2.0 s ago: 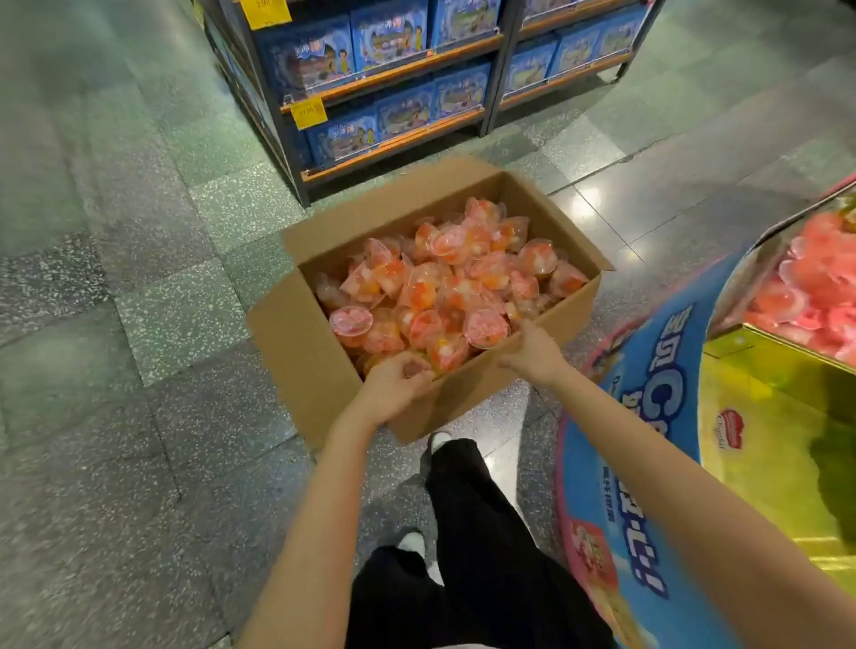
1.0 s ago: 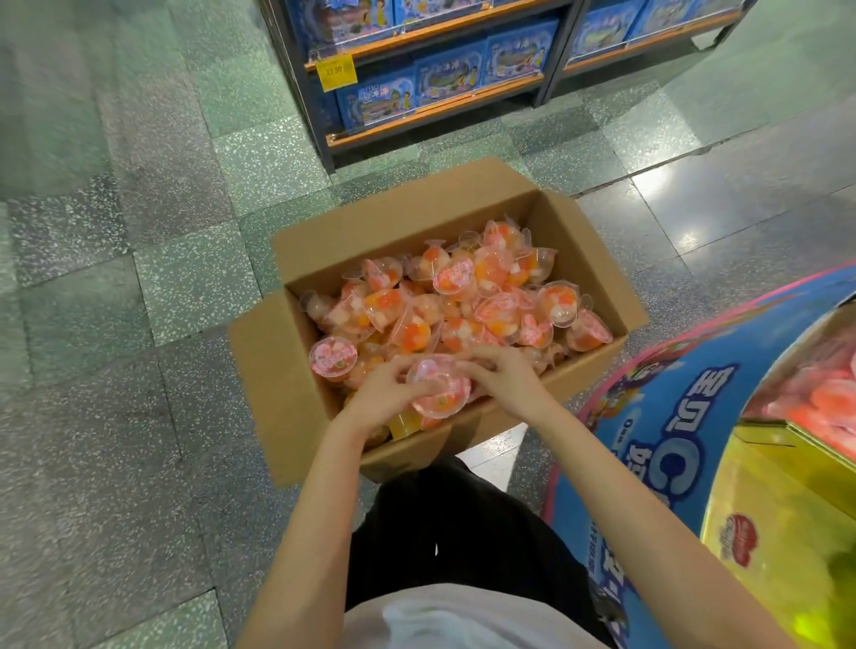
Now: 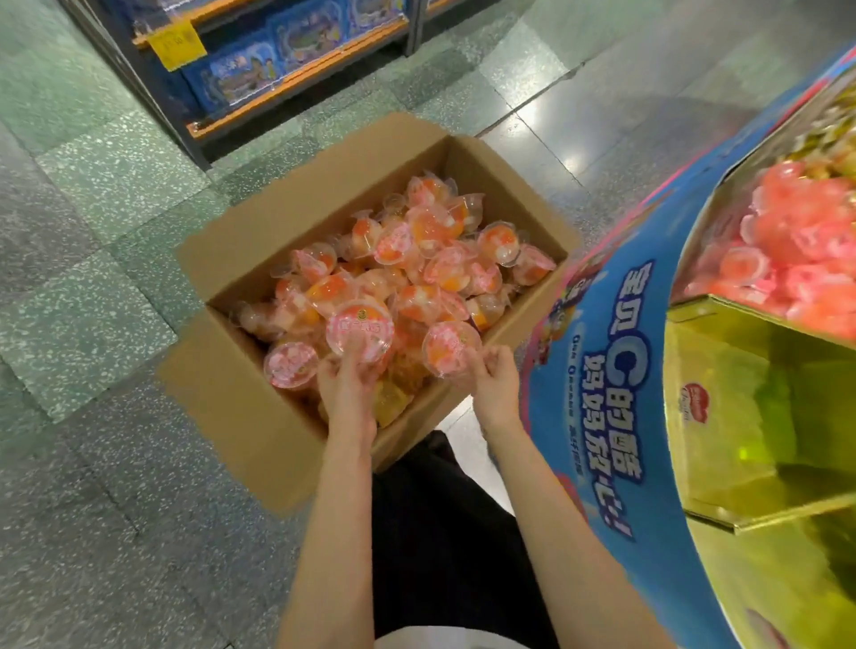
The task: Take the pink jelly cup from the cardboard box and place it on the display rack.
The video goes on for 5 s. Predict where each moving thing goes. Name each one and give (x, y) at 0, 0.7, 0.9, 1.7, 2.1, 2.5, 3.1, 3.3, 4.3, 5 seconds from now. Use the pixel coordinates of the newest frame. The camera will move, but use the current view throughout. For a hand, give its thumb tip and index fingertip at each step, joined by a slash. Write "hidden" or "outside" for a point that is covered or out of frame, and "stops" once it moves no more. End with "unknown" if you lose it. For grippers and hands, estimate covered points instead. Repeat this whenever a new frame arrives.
pink jelly cup: (360, 331) (752, 505) outside outside outside outside outside outside outside outside
pink jelly cup: (451, 348) (744, 550) outside outside outside outside outside stops
left hand: (364, 332)/(353, 340) (721, 491)/(706, 466) (847, 630)/(816, 586) outside outside outside outside outside outside outside
right hand: (462, 349)/(472, 360) (749, 551)/(740, 531) outside outside outside outside outside outside outside outside

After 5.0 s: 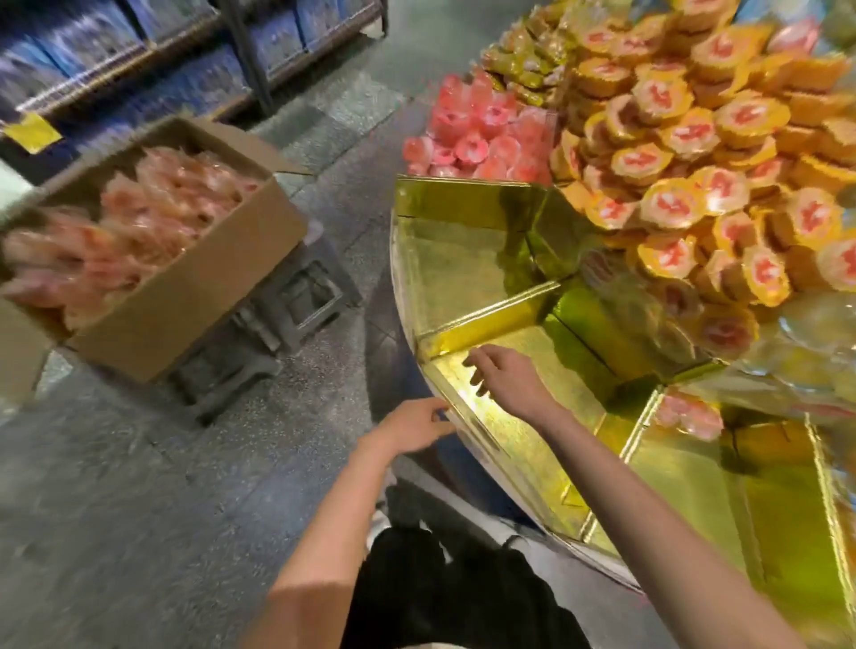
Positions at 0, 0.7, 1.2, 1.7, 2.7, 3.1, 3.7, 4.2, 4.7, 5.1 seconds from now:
pink jelly cup: hidden (108, 269) (108, 269) (103, 273) (54, 291) (66, 264) (226, 219) (403, 365) (566, 478) (660, 449)
pink jelly cup: hidden (99, 239) (99, 239) (99, 239) (85, 241) (92, 216) (227, 216) (420, 406) (596, 558) (717, 539)
left hand: (455, 426)/(448, 409) (116, 341)/(125, 331) (70, 301)/(67, 291) (50, 294)/(50, 289) (32, 280)/(28, 291) (44, 253)/(51, 263) (210, 213)/(220, 216) (400, 374)/(404, 363) (567, 491)/(562, 474) (664, 455)/(659, 451)
right hand: (471, 352)/(465, 372) (152, 293)/(160, 287) (124, 246)/(118, 243) (100, 245)/(97, 252) (71, 252)/(82, 229) (66, 232)/(98, 212) (210, 189)/(247, 221) (432, 413)/(427, 408) (588, 555)/(582, 541) (708, 543)/(702, 539)

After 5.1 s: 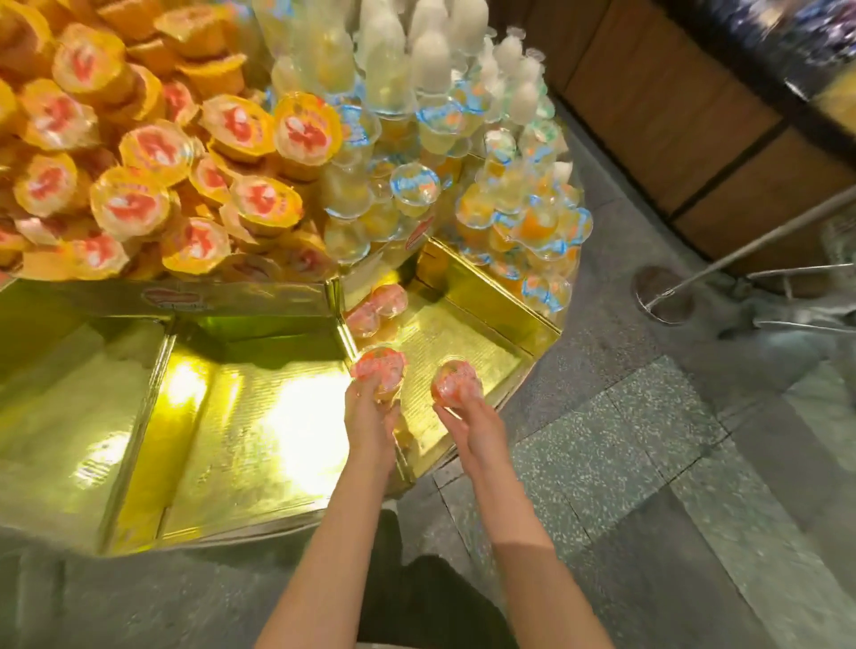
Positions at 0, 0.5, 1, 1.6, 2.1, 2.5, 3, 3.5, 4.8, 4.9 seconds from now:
pink jelly cup: (379, 371) (376, 310) (394, 316) (406, 327) (377, 348) stops
pink jelly cup: (456, 384) (434, 284) (417, 282) stops
left hand: (382, 375)/(379, 374) (380, 318)/(376, 317) (399, 322)/(387, 329) (408, 335)/(380, 320) (378, 387)/(340, 390) (396, 406)/(365, 394) (305, 500)/(298, 485) outside outside outside
right hand: (457, 390)/(456, 387) (433, 291)/(437, 294) (413, 286)/(423, 293) (414, 344)/(406, 339) (389, 356)/(389, 353) (404, 354)/(405, 359) (290, 430)/(279, 442) outside outside outside

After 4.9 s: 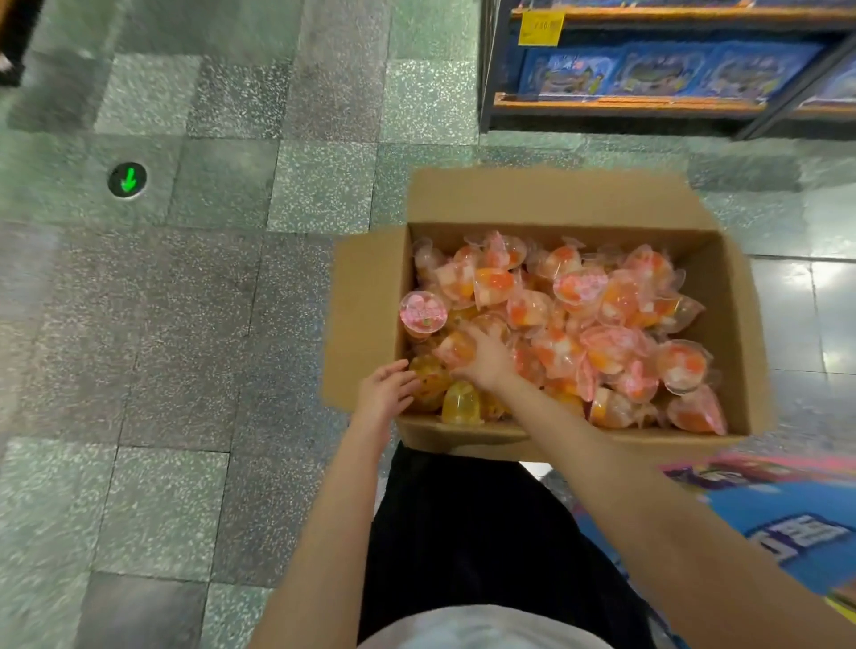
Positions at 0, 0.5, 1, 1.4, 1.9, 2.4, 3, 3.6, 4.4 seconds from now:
pink jelly cup: (423, 313) (422, 311) (450, 316) (548, 349) (668, 466) outside outside outside outside
pink jelly cup: (457, 349) (491, 344) (544, 339) (622, 354) (740, 450) outside outside outside outside
left hand: (408, 378)/(408, 367) (415, 317)/(424, 338) (442, 328)/(451, 345) (563, 367)/(523, 330) (686, 453)/(697, 442) outside outside outside outside
right hand: (447, 371)/(459, 323) (500, 347)/(507, 339) (555, 345)/(542, 349) (636, 365)/(619, 357) (759, 482)/(729, 471) outside outside outside outside

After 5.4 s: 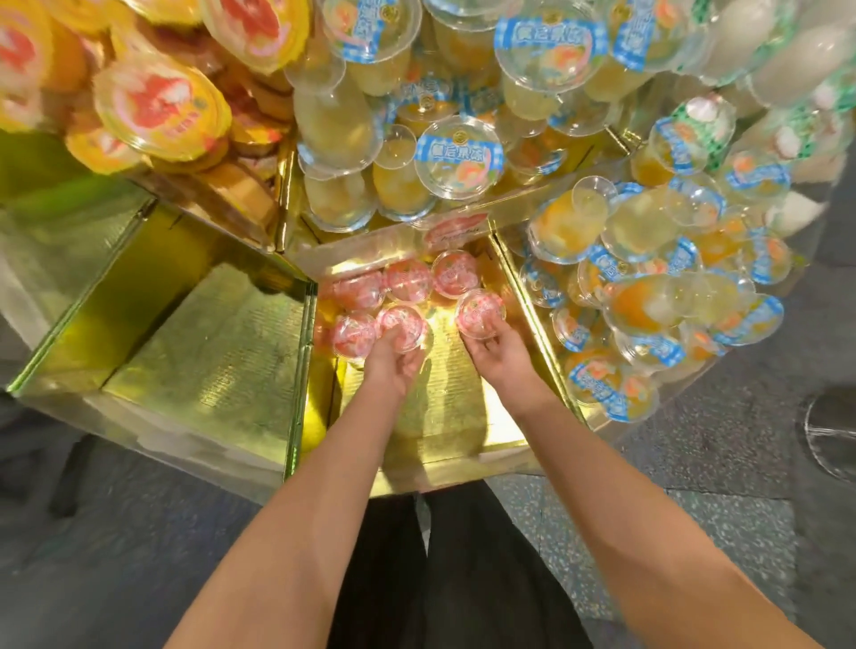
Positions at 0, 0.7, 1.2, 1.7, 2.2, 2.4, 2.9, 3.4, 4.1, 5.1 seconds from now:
left hand: (408, 327)/(410, 331) (167, 422)/(169, 406) outside outside outside outside outside outside outside outside
right hand: (482, 314)/(474, 315) (253, 390)/(238, 395) outside outside outside outside outside outside outside outside

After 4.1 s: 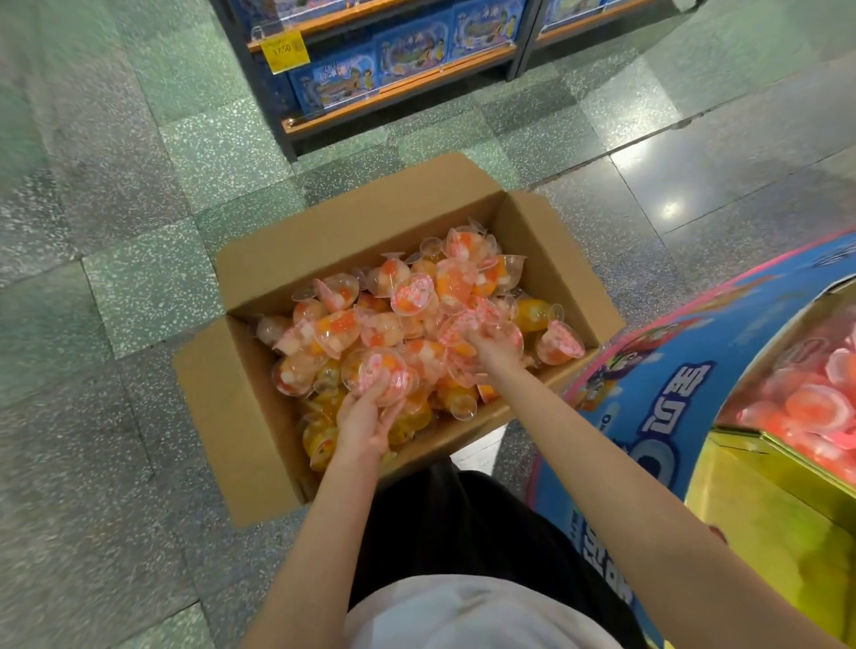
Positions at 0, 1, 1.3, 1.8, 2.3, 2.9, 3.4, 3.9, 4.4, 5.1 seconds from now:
pink jelly cup: (384, 376) (611, 471) outside outside outside outside outside outside outside hidden
pink jelly cup: (495, 337) (715, 568) outside outside outside outside outside outside outside hidden
left hand: (394, 370)/(380, 376) (639, 496)/(609, 459) outside outside outside outside outside outside outside outside
right hand: (458, 327)/(482, 328) (690, 577)/(696, 553) outside outside outside outside outside outside outside outside

